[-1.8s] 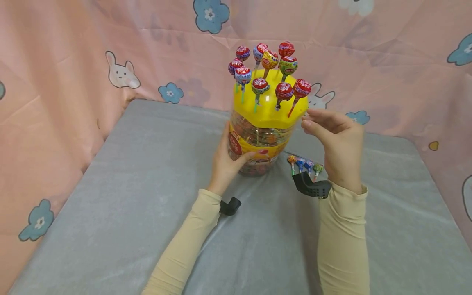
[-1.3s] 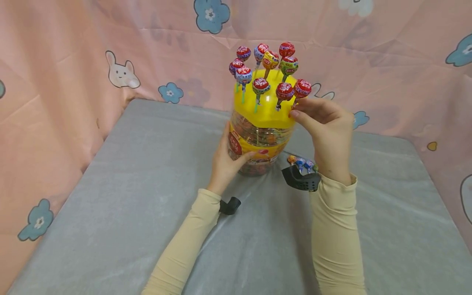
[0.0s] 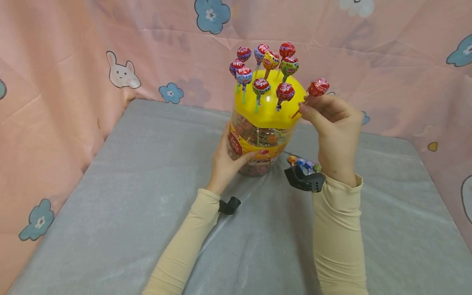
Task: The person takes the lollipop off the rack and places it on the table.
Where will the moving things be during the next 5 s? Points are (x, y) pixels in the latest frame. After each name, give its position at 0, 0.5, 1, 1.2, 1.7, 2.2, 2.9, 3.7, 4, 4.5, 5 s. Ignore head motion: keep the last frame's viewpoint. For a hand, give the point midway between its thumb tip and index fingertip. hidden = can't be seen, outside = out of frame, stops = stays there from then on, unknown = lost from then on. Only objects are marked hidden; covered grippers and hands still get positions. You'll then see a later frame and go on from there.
red lollipop with red stick: (319, 88) (331, 109) (340, 134) (342, 140) (342, 157) (335, 167) (329, 171) stops
right hand: (309, 105) (323, 123) (333, 147) (337, 153) (339, 167) (333, 177) (332, 180) (330, 181) (331, 180) (333, 175) (335, 175)

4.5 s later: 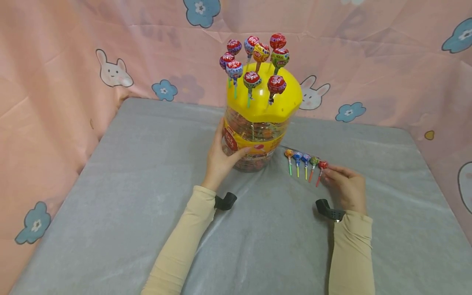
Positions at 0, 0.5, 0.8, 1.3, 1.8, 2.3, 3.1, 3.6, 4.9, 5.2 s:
dark red lollipop with yellow-green stick: (277, 84) (277, 84) (277, 84) (277, 84) (277, 84) (277, 84) (279, 84) (282, 80) (324, 118) (343, 132)
right hand: (329, 168) (331, 168) (332, 168) (324, 157) (307, 125) (291, 100) (280, 99) (283, 96) (319, 131) (336, 142)

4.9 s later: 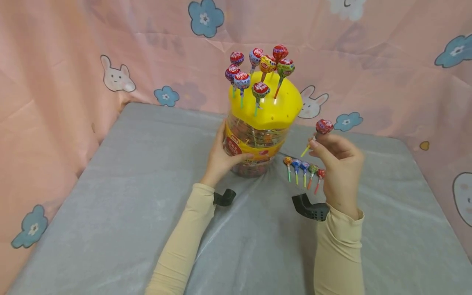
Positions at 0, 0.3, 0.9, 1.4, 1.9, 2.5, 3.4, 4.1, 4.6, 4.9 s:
dark red lollipop with yellow-green stick: (324, 127) (341, 141) (346, 156) (337, 169) (332, 174) (333, 175) (331, 177) stops
right hand: (318, 139) (335, 150) (343, 164) (337, 178) (333, 182) (334, 182) (337, 183) (339, 166) (325, 149) (319, 128)

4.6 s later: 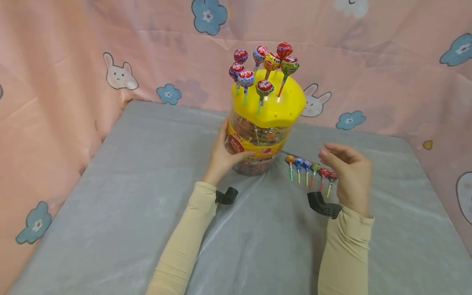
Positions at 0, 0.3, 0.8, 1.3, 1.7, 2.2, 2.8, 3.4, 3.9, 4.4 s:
green lollipop with orange stick: (290, 66) (290, 66) (290, 66) (290, 66) (290, 66) (288, 68) (291, 68) (306, 60) (328, 75) (345, 108)
right hand: (328, 148) (322, 126) (309, 106) (298, 93) (288, 87) (286, 88) (287, 85) (298, 78) (318, 95) (335, 124)

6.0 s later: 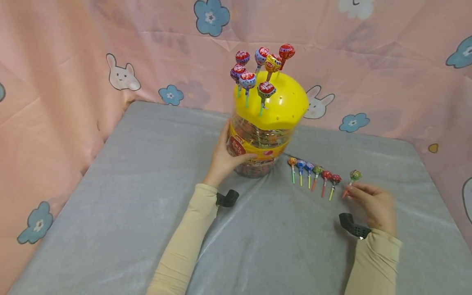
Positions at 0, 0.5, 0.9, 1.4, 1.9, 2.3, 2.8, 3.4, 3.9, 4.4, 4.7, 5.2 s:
green lollipop with orange stick: (355, 175) (349, 180) (347, 182) stops
right hand: (352, 186) (349, 190) (346, 191) (345, 190) (348, 190) (350, 187) (351, 178) (346, 154) (332, 123) (308, 98) (298, 83) (284, 70)

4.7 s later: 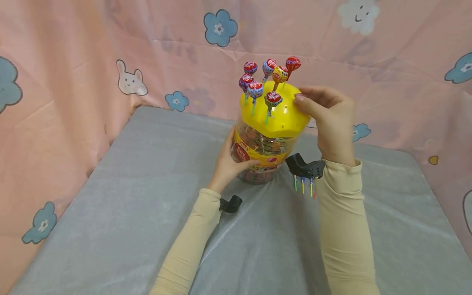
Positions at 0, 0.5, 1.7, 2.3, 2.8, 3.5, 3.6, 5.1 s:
red lollipop with yellow stick: (293, 64) (291, 64) (336, 94) (328, 159) (298, 191) (292, 193) stops
right hand: (303, 93) (290, 80) (324, 111) (323, 172) (304, 201) (301, 203) (301, 203) (300, 143)

